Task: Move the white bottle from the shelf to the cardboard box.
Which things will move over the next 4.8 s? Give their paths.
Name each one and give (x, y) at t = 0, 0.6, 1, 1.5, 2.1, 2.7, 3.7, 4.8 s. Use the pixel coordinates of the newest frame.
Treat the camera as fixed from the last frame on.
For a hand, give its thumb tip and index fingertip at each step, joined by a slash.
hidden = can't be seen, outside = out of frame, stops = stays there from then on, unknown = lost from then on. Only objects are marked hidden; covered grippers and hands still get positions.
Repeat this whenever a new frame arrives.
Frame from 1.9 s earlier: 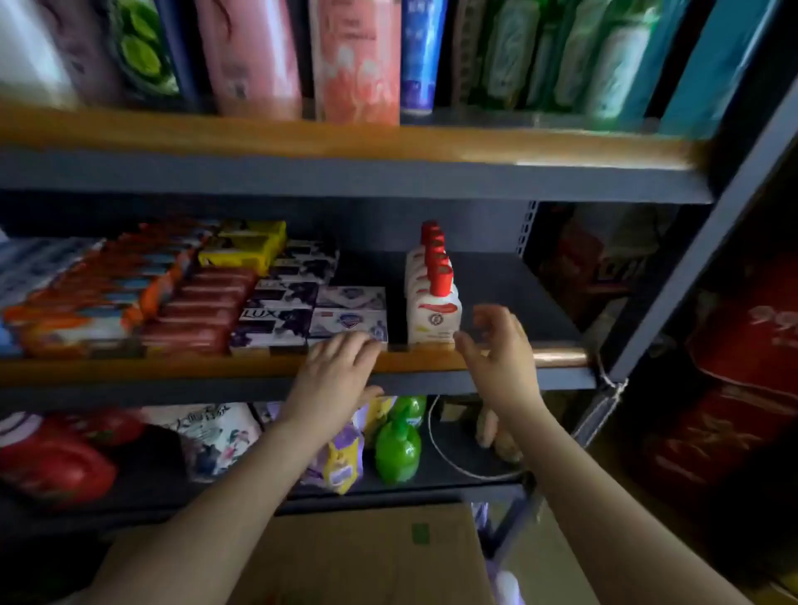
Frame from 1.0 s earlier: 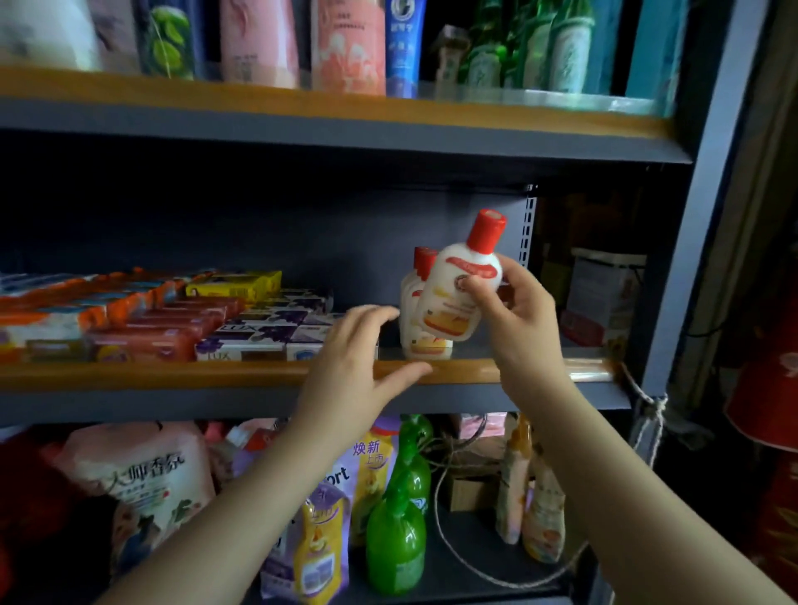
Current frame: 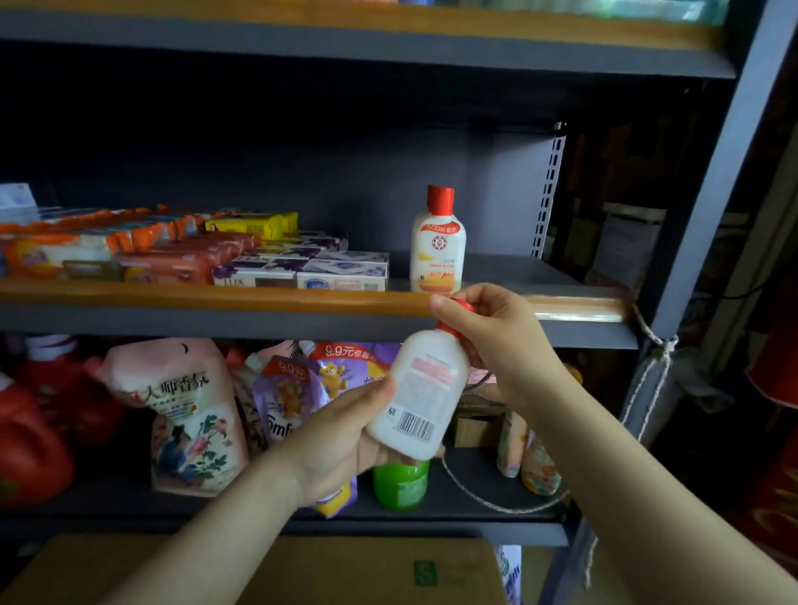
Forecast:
white bottle with red cap: (423, 387) (399, 508) (425, 544) stops
white bottle with red cap: (438, 250) (438, 250) (438, 250) (438, 250) (436, 250) (409, 277) (413, 441) (411, 582)
left hand: (404, 389)/(439, 394) (420, 545)/(389, 491) (382, 539)/(389, 527) (368, 387)/(371, 342) (364, 371)/(362, 289) (398, 299)/(385, 274) (398, 437)/(416, 445) (412, 585)/(409, 547)
right hand: (427, 299)/(441, 306) (370, 535)/(387, 496) (415, 548)/(419, 512) (438, 352)/(438, 346) (412, 243)/(431, 231) (434, 257)/(409, 245) (396, 363)/(403, 393) (432, 507)/(427, 505)

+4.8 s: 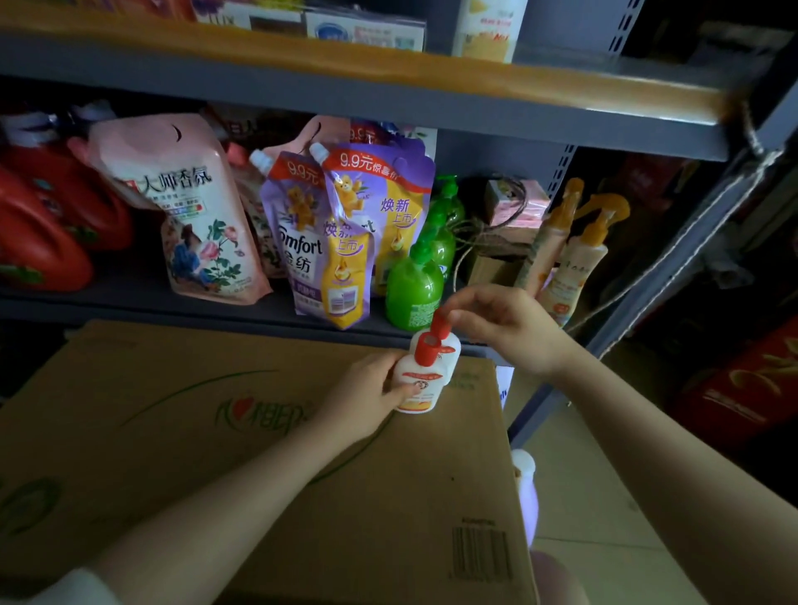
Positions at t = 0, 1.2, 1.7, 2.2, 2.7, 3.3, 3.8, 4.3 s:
white bottle with red cap: (418, 379) (426, 363) stops
white bottle with red cap: (489, 27) (477, 26) outside (431, 116) (433, 247) (431, 365) (437, 397) (441, 399)
left hand: (418, 381)/(418, 354) (368, 151)/(378, 43) outside (401, 84)/(446, 107) (414, 206)/(476, 235) (405, 345)/(414, 334) (402, 388)/(403, 371) (396, 241)/(403, 204)
right hand: (448, 313)/(442, 313) outside outside (498, 5)/(455, 4) (444, 150)/(443, 194) (425, 334)/(438, 308) (424, 373)/(453, 352) (460, 223)/(480, 220)

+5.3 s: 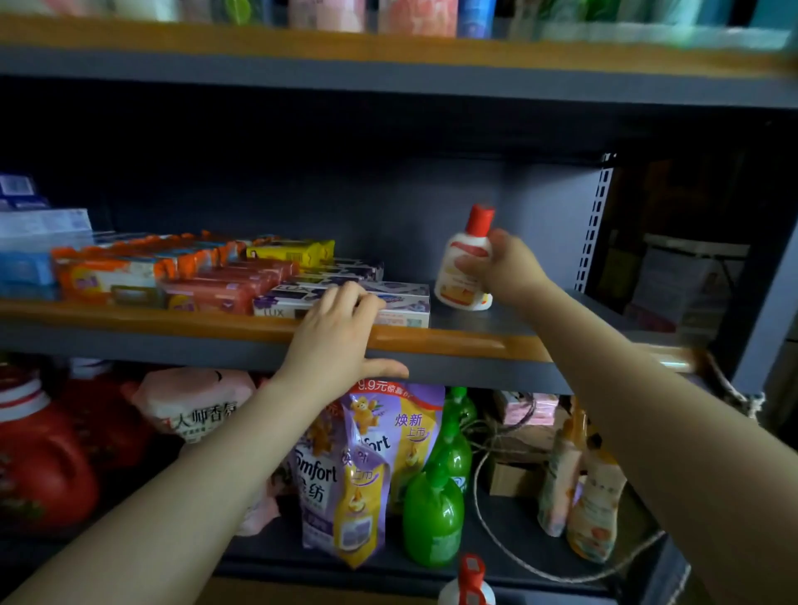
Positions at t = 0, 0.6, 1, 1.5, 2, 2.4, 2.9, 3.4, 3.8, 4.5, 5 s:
white bottle with red cap: (466, 266) (434, 344) (402, 422) (409, 482) (443, 568) outside outside stops
white bottle with red cap: hidden (472, 270) (472, 270) (472, 270) (472, 270) (472, 270) (472, 270) (472, 270) (472, 270) (461, 299) (424, 440)
left hand: (412, 366)/(383, 299) (437, 376)/(419, 337) (394, 434)/(417, 422) (394, 485)/(449, 485) (455, 567)/(452, 577) outside (438, 588)/(448, 578) (413, 364)/(405, 290) (418, 353)/(400, 304) (437, 354)/(388, 261) (431, 474)/(420, 421)
right hand: (457, 260)/(465, 246) (462, 349)/(436, 323) (419, 383)/(412, 373) (421, 403)/(437, 422) (449, 493)/(443, 499) outside outside (492, 293)/(489, 293) (473, 262)/(500, 232) (467, 306)/(471, 268) (428, 443)/(423, 404)

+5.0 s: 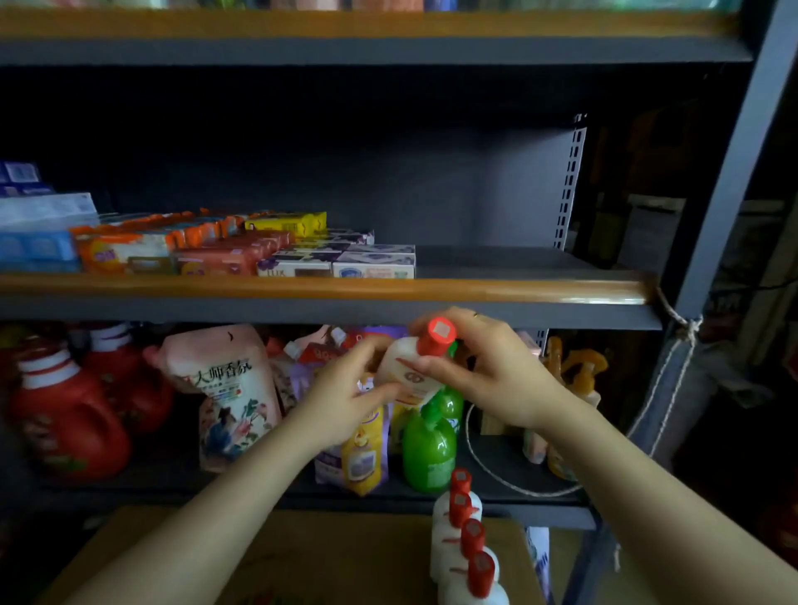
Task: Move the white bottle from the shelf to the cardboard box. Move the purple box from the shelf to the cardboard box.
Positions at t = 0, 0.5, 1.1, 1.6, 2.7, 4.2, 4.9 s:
white bottle with red cap: (413, 367) (415, 422) outside outside outside stops
light purple Safeguard soap box: (380, 248) (380, 248) (380, 248) (380, 248) (380, 248) (380, 248) (311, 242)
left hand: (418, 389)/(408, 351) (411, 414)/(434, 429) outside/(451, 595) outside (304, 342)/(286, 280) (343, 279)/(335, 259) (280, 263)/(268, 207)
right hand: (413, 358)/(408, 332) (427, 352)/(434, 377) (441, 577)/(436, 543) (460, 545)/(457, 537) (398, 298)/(385, 296) (401, 257)/(400, 232) (341, 272)/(349, 225)

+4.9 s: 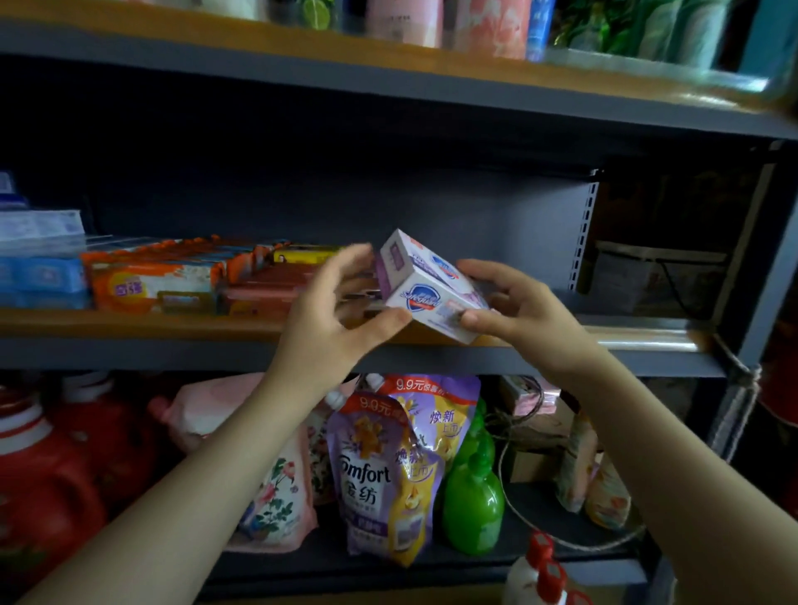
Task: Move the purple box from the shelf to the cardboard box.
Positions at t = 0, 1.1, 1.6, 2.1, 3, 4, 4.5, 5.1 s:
light purple Safeguard soap box: (430, 287) (400, 381) (408, 437) outside outside stops
light purple Safeguard soap box: (454, 310) (454, 310) (454, 310) (454, 310) (454, 310) (467, 245) (444, 336) (429, 351)
left hand: (414, 312)/(378, 246) (367, 416)/(359, 369) (380, 452)/(375, 392) outside/(407, 599) (404, 383)/(400, 333) (406, 352)/(400, 280) (435, 319)/(414, 273) (385, 376)/(409, 359)
right hand: (454, 321)/(454, 269) (417, 409)/(424, 361) (445, 459)/(446, 418) (480, 493)/(478, 481) (492, 310)/(482, 310) (453, 273)/(474, 218) (440, 375)/(436, 314) (479, 387)/(467, 312)

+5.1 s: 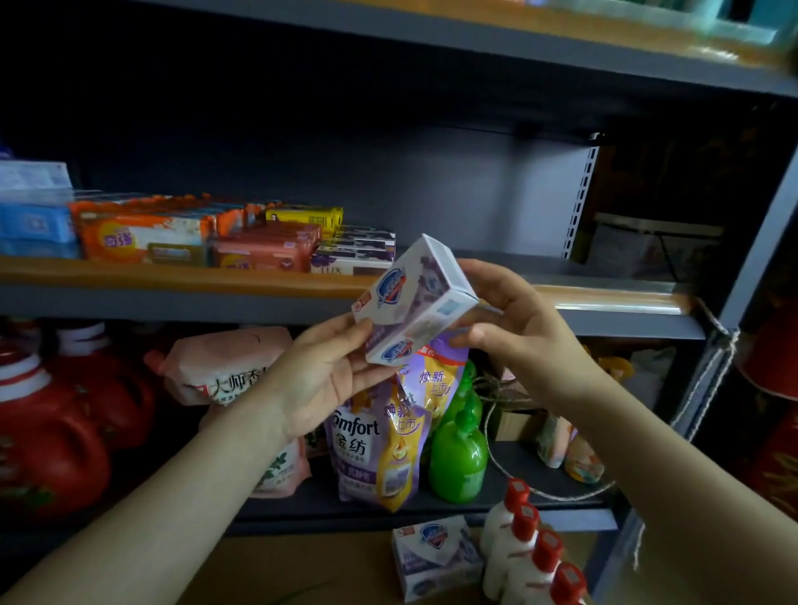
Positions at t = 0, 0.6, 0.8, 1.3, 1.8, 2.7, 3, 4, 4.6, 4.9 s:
light purple Safeguard soap box: (413, 301) (411, 350) (420, 370) (422, 495) (436, 537) (436, 526) stops
white and purple LUX soap box: (352, 263) (352, 263) (352, 263) (352, 263) (352, 263) (352, 263) (352, 263) (406, 213) (385, 283) (373, 300)
left hand: (372, 327)/(396, 313) (357, 352)/(368, 320) (356, 358)/(369, 330) (398, 491)/(398, 483) (435, 596)/(408, 487) (337, 310)/(321, 222) (338, 317)/(324, 249) (348, 311)/(333, 237) (364, 284)/(343, 240) (339, 333)/(332, 281)
right hand: (459, 333)/(453, 266) (438, 403)/(446, 311) (442, 445)/(450, 306) (457, 445)/(456, 427) (481, 471)/(474, 461) (365, 236)/(364, 234) (384, 255)/(381, 259) (410, 252)/(427, 191) (391, 330)/(407, 253) (401, 337)/(420, 260)

